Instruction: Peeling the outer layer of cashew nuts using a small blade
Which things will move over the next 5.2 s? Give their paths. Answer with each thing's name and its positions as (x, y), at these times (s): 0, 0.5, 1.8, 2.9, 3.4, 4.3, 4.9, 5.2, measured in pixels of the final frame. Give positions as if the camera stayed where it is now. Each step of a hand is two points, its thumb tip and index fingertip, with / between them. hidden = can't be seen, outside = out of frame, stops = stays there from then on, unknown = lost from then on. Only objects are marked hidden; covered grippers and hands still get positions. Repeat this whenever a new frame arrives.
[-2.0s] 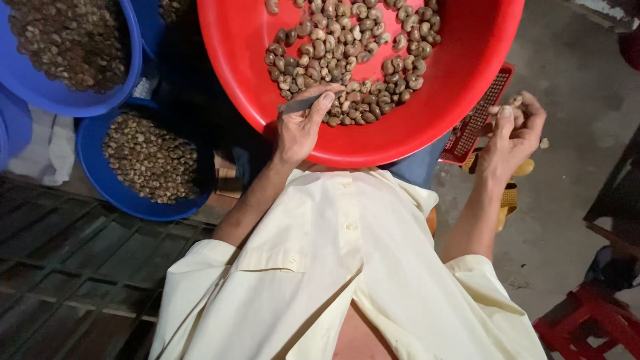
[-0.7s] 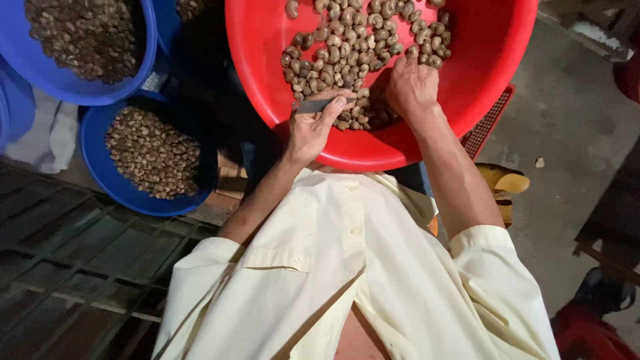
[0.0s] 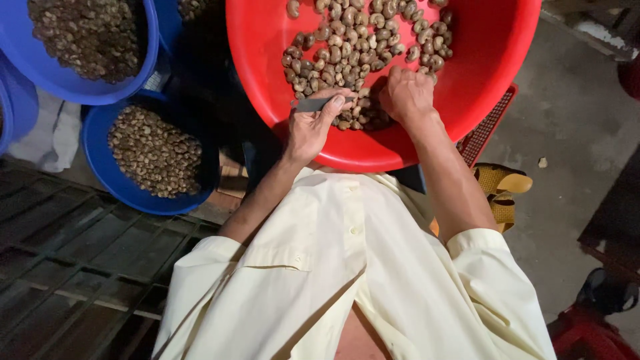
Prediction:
cashew nut: hidden (358, 90) (358, 95) (361, 97) (361, 96) (362, 101) (473, 97) (536, 120)
right hand: (384, 86)/(397, 81) (367, 87)/(357, 80) (365, 105)/(360, 94) (365, 102)/(367, 86) (358, 107)/(366, 90) (358, 109)/(366, 93) (470, 101)/(481, 96) (535, 124)/(540, 124)

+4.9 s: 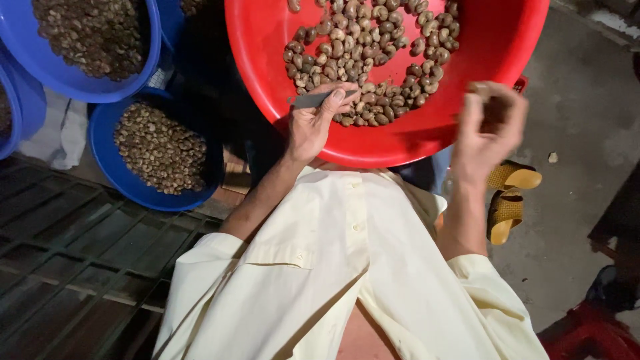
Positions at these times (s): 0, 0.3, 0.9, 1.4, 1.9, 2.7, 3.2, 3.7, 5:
small dark blade: (315, 99) (318, 100) (329, 108) (330, 113) (330, 111) (335, 112) (338, 113) (339, 116) (331, 114)
cashew nut: (478, 90) (545, 114) hidden hidden hidden hidden hidden hidden hidden
left hand: (338, 94)/(349, 87) (340, 95)/(353, 93) (360, 99)/(367, 93) (357, 101)/(365, 94) (354, 100)/(361, 93) (354, 101)/(359, 95) (352, 105)/(358, 97) (354, 112)/(360, 104) (355, 112)/(358, 108)
right hand: (475, 95)/(487, 89) (544, 118)/(549, 118) (440, 112)/(458, 103) (363, 111)/(371, 102) (359, 109)/(365, 101) (359, 109)/(371, 96) (357, 112)/(369, 93) (359, 119)/(368, 91) (361, 117)/(368, 86)

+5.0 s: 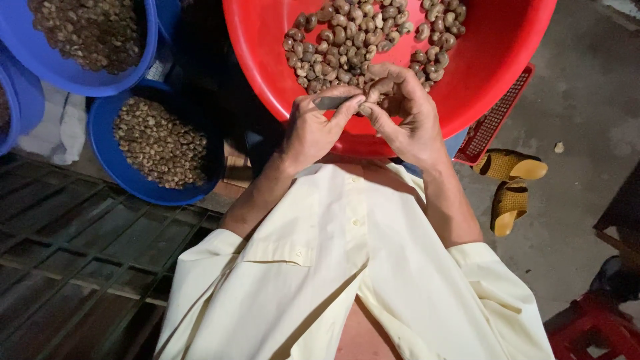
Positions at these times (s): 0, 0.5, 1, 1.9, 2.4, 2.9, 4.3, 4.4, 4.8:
small dark blade: (333, 102) (327, 95) (341, 101) (343, 105) (341, 110) (333, 107) (340, 142) (342, 147) (333, 143)
cashew nut: (366, 108) (370, 99) (366, 103) (361, 103) (361, 105) (363, 104) (368, 136) (372, 138) (385, 134)
left hand: (357, 99)/(361, 95) (359, 98)/(366, 93) (360, 94)/(361, 82) (352, 94)/(355, 84) (345, 106)/(351, 105) (353, 98)/(356, 98) (363, 125)/(365, 116) (365, 129)/(366, 120) (367, 136)/(371, 127)
right hand: (364, 104)/(371, 71) (367, 104)/(376, 70) (364, 101)/(383, 71) (365, 101)/(375, 68) (359, 113)/(355, 83) (357, 108)/(351, 86) (369, 139)/(399, 118) (371, 142)/(400, 118) (380, 144)/(396, 102)

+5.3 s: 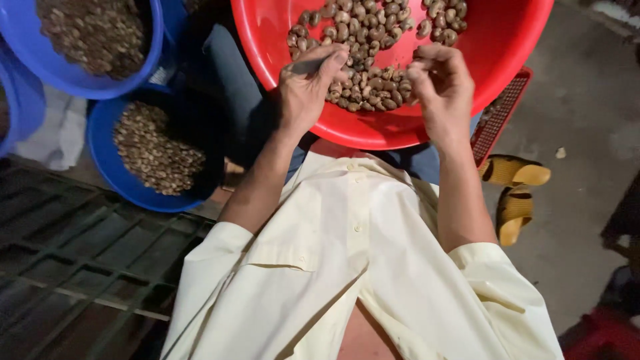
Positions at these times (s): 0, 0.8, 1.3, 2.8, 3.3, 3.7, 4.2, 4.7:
small dark blade: (311, 66) (308, 68) (298, 61) (296, 64) (295, 63) (297, 60) (293, 63) (306, 67)
left hand: (340, 61)/(345, 51) (334, 61)/(339, 56) (318, 55)/(319, 45) (317, 60)/(317, 48) (318, 61)/(320, 52) (318, 56)/(315, 47) (315, 57)/(315, 50) (323, 63)/(325, 52)
right hand: (411, 69)/(421, 54) (360, 78)/(361, 77) (341, 54)/(337, 41) (332, 64)/(330, 51) (324, 72)/(332, 48) (319, 77)/(334, 55) (322, 75)/(332, 49) (343, 59)/(329, 54)

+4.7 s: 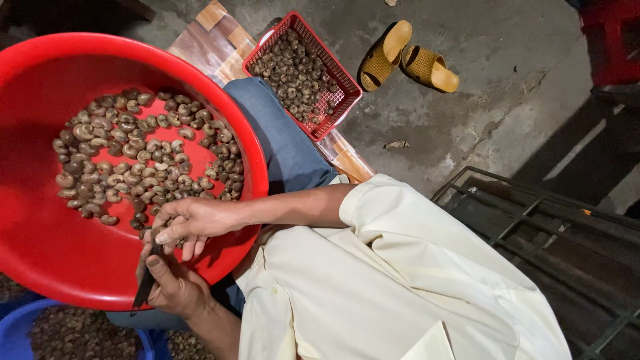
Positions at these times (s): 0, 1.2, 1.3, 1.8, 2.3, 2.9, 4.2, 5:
small dark blade: (148, 275) (146, 280) (149, 283) (148, 278) (137, 290) (128, 292) (135, 286) (137, 289)
cashew nut: (160, 234) (159, 237) (159, 240) (162, 235) (171, 154) hidden hidden hidden
left hand: (152, 259)/(148, 249) (147, 266)/(147, 252) (151, 257)/(151, 252) (153, 256)/(150, 246) (138, 270)/(143, 253) (127, 273)/(132, 256) (139, 264)/(135, 253) (140, 264)/(136, 254)
right hand: (160, 237)/(158, 235) (162, 241)/(158, 237) (165, 238)/(153, 225) (169, 237)/(159, 221) (179, 158)/(167, 154) (279, 63)/(283, 46) (151, 254)/(139, 242) (157, 240)/(149, 233)

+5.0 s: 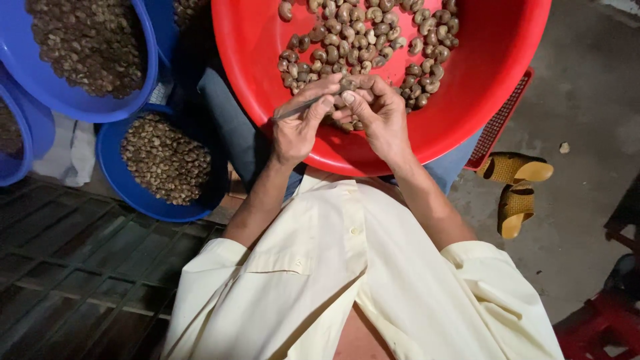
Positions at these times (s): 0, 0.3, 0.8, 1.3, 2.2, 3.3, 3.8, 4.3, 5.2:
small dark blade: (300, 107) (298, 104) (303, 107) (298, 100) (281, 93) (291, 96) (296, 95) (303, 103) (296, 97)
cashew nut: (346, 86) (344, 88) (344, 91) (471, 74) hidden hidden hidden hidden hidden
cashew nut: hidden hidden hidden hidden hidden hidden (346, 71) (341, 86) (346, 87)
left hand: (329, 98)/(336, 87) (325, 94)/(333, 84) (329, 96)/(338, 84) (318, 95)/(329, 84) (296, 82)/(306, 70) (309, 87)/(319, 74) (315, 88)/(324, 75) (328, 96)/(338, 84) (317, 91)/(327, 80)
right hand: (347, 95)/(344, 81) (350, 93)/(347, 76) (348, 94)/(348, 77) (472, 80)/(480, 75) (442, 74)/(443, 63) (379, 72)/(358, 47) (347, 74)/(341, 73) (347, 89)/(339, 73) (344, 94)/(352, 88)

